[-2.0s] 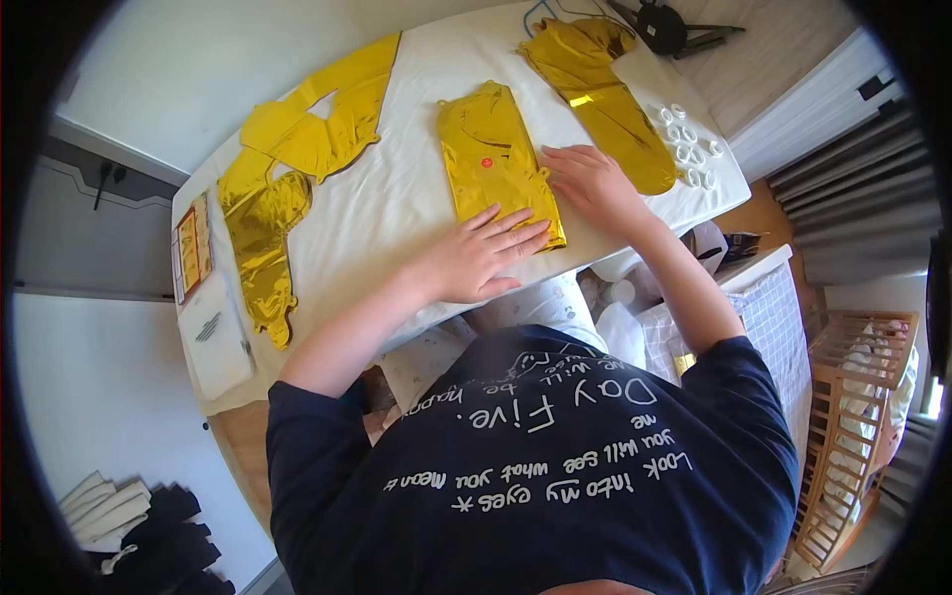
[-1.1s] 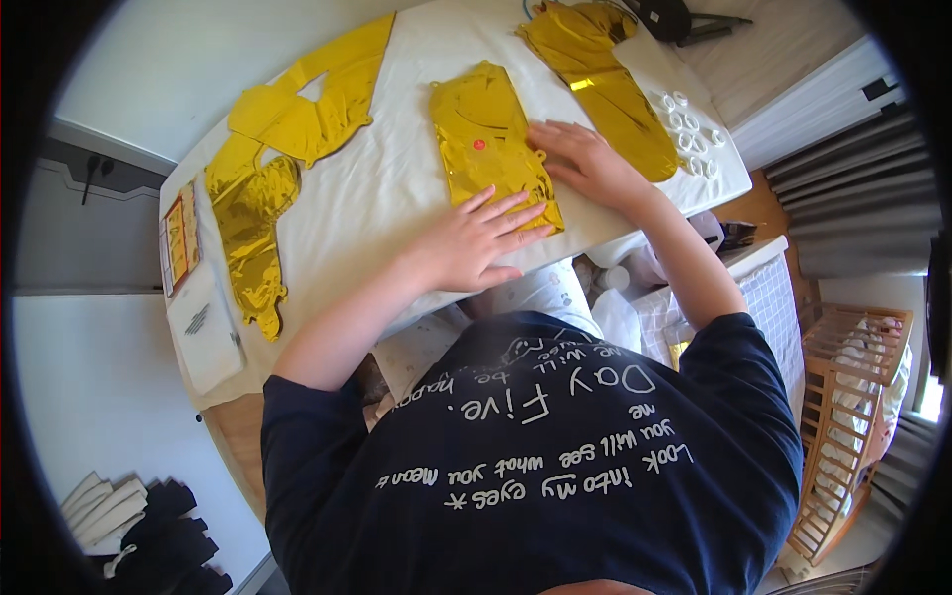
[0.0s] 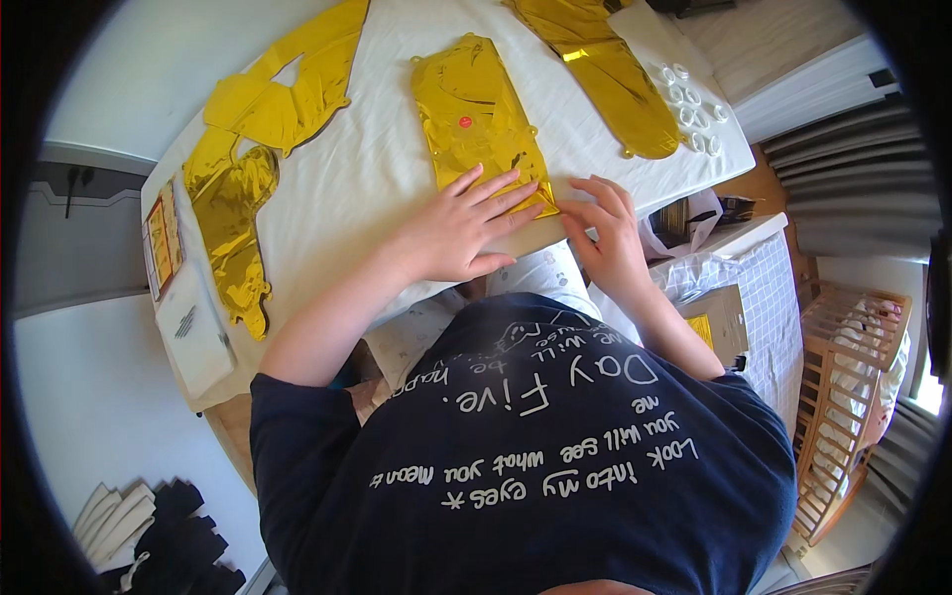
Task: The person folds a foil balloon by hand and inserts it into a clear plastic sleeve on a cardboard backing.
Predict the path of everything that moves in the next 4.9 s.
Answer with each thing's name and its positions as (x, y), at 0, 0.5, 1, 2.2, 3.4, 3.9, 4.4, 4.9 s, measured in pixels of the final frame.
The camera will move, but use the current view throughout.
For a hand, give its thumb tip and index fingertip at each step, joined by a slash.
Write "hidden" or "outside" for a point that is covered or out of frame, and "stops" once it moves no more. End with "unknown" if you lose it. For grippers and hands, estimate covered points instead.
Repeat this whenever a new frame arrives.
folded gold foil balloon: (478, 128) (478, 128) (478, 128) (478, 135) (496, 196) (499, 204) stops
right hand: (574, 220)/(567, 202) (558, 211)/(564, 204) (562, 206)/(568, 198) (552, 243)/(546, 213) (575, 257)/(552, 246) (574, 264)/(550, 255) (570, 258)/(543, 252) (562, 257)/(545, 253)

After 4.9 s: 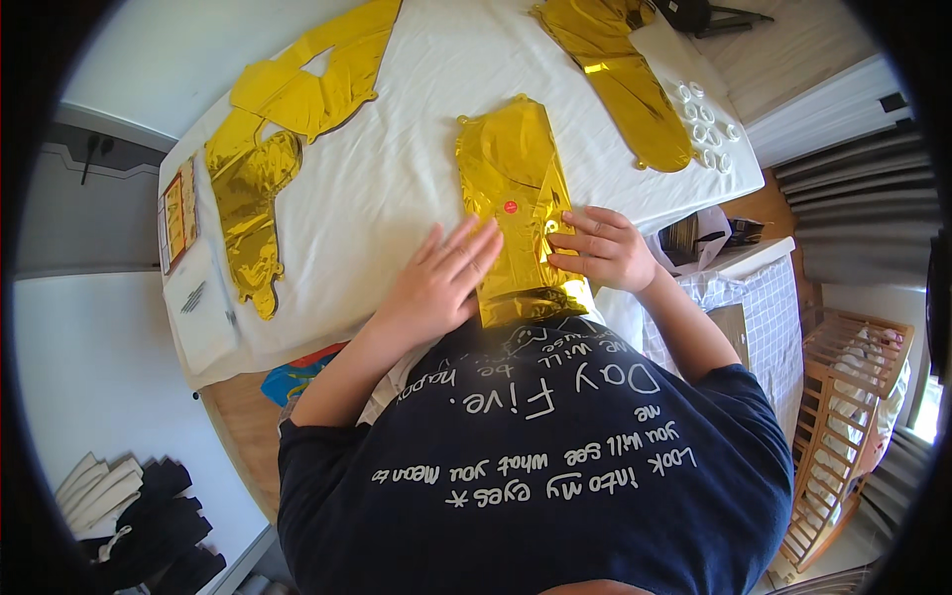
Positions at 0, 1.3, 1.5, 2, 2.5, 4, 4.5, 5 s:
folded gold foil balloon: (518, 211) (516, 210) (518, 201) (517, 174) (511, 166) stops
left hand: (480, 293)/(500, 239) (475, 282)/(491, 265) (465, 268)/(482, 250) (480, 224)/(473, 210) (480, 215)/(459, 176) (451, 216)/(452, 192) (451, 196)/(453, 188) (472, 166)/(458, 152)
right hand: (571, 262)/(556, 256) (574, 261)/(557, 253) (576, 250)/(560, 237) (558, 190)/(572, 204) (552, 174)/(557, 188) (545, 165)/(547, 182) stops

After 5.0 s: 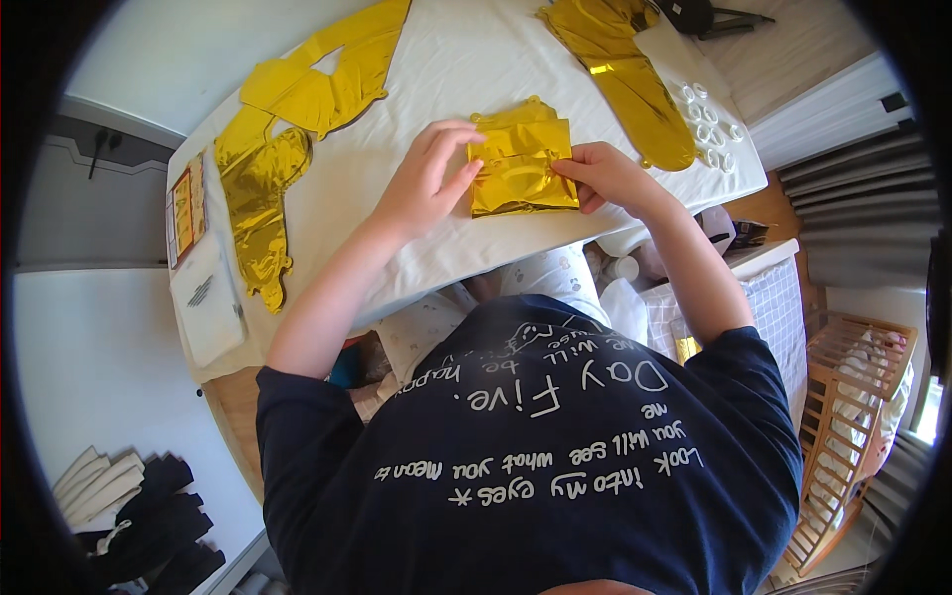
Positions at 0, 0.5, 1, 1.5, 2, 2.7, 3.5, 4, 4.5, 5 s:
left hand: (480, 163)/(467, 149) (453, 203)/(456, 189) (465, 195)/(454, 176) (476, 198)/(459, 152) (531, 198)/(556, 151) (534, 211)/(564, 169) (528, 216)/(551, 165) (503, 200)/(476, 129) (482, 217)/(469, 139) unknown
right hand: (552, 163)/(553, 181) (553, 164)/(559, 184) (553, 164)/(557, 184) (552, 164)/(552, 180) (554, 164)/(555, 182) (570, 243)/(560, 212) (524, 183)/(538, 130) (510, 192)/(537, 126) (513, 192)/(528, 133) (567, 155)/(571, 116)

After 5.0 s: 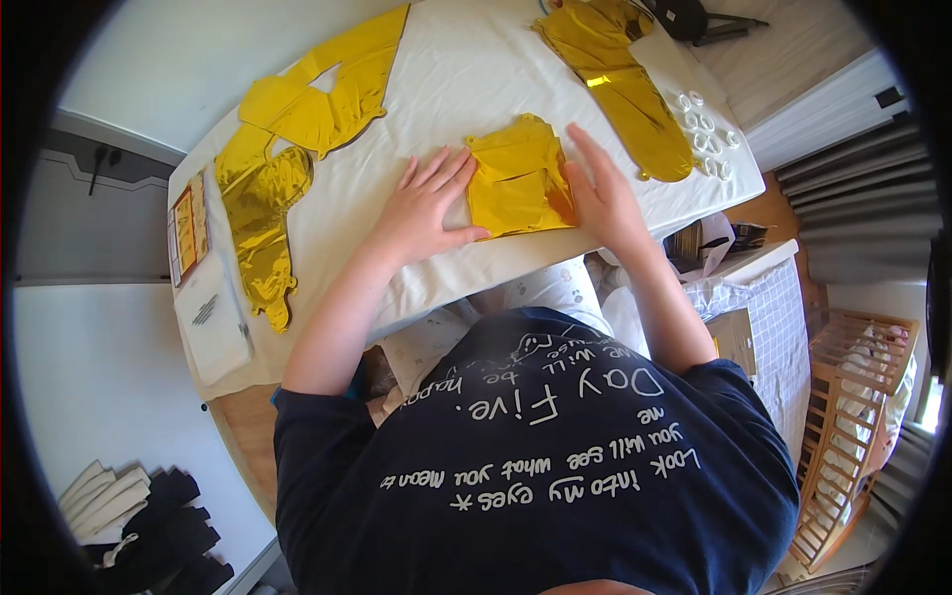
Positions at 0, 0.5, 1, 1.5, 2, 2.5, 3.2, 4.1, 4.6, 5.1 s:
right hand: (567, 170)/(570, 130) (580, 175)/(571, 155) (576, 170)/(568, 157) (570, 174)/(563, 148) (571, 165)/(562, 156) (566, 148)/(564, 121) (574, 167)/(559, 155) (592, 215)/(585, 201) (595, 223)/(583, 209) (578, 246)/(565, 215)

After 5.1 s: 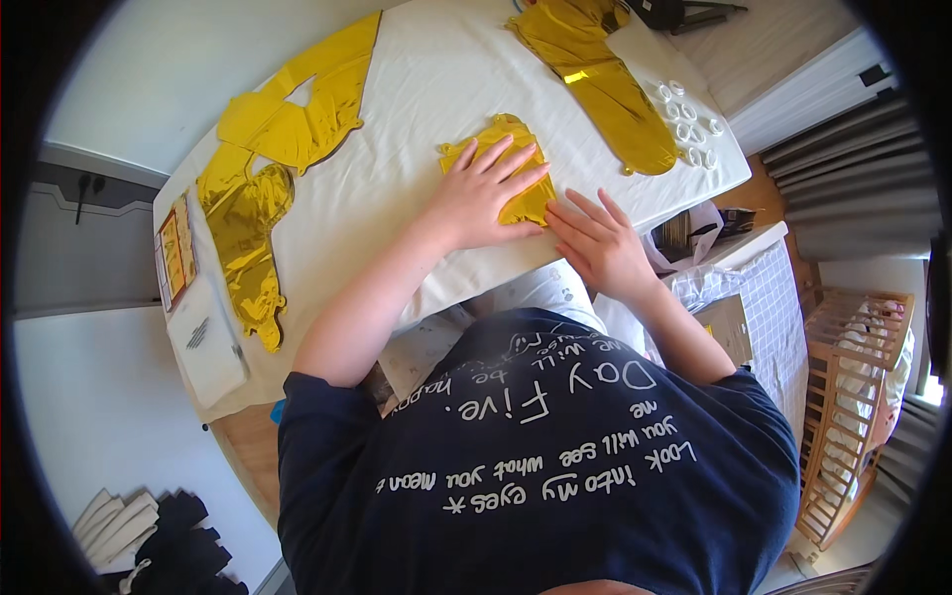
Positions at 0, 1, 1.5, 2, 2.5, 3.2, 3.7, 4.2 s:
folded gold foil balloon: (500, 177) (494, 178) (491, 181) (494, 185) (504, 193) (523, 251) (507, 215) (505, 206)
left hand: (536, 230)/(547, 165) (467, 172)/(456, 121) (472, 241)/(454, 158) (472, 249)/(456, 164) (476, 257)/(464, 175) (499, 320)/(498, 240) (458, 210)/(439, 225) (500, 197)/(509, 171)
right hand: (564, 246)/(549, 216) (495, 203)/(509, 145) (491, 213)/(507, 144) (493, 234)/(509, 150) (529, 274)/(515, 238) (573, 275)/(549, 261) (508, 158)/(500, 153) (545, 154)/(531, 138)

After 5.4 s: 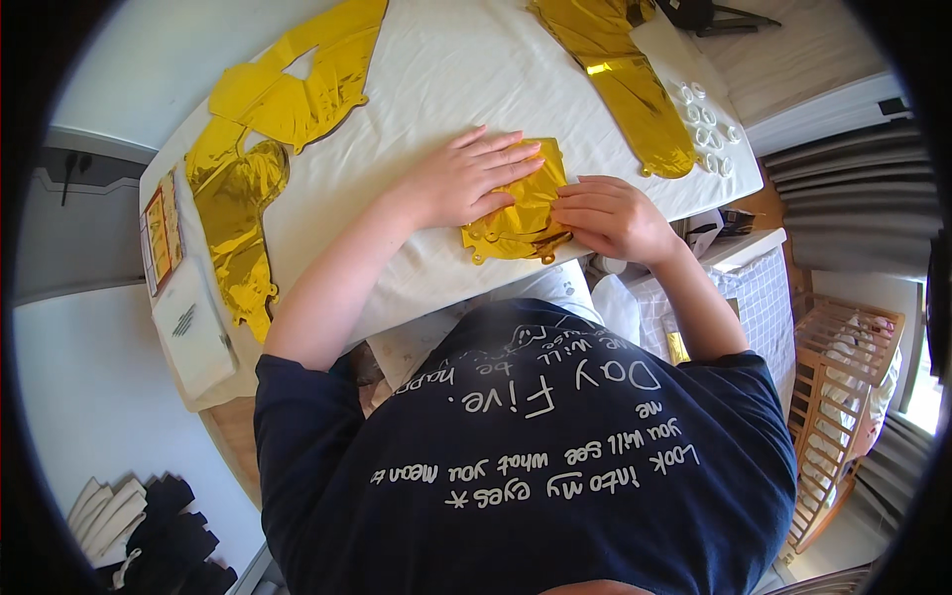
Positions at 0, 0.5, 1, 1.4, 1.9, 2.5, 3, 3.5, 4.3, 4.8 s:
left hand: (510, 199)/(539, 160) (501, 202)/(531, 165) (498, 187)/(518, 157) (510, 241)/(532, 189) (508, 242)/(533, 187) (477, 166)/(497, 119) (477, 174)/(505, 130) (475, 178)/(480, 137) (479, 193)/(485, 164) (530, 279)/(524, 196)
right hand: (576, 230)/(560, 217) (552, 179)/(543, 145) (541, 172)/(534, 147) (551, 173)/(544, 151) (567, 200)/(564, 171) (562, 195)/(562, 181) (561, 185)/(566, 175) (555, 181)/(556, 144) (546, 171)/(535, 151) (551, 178)/(541, 155)

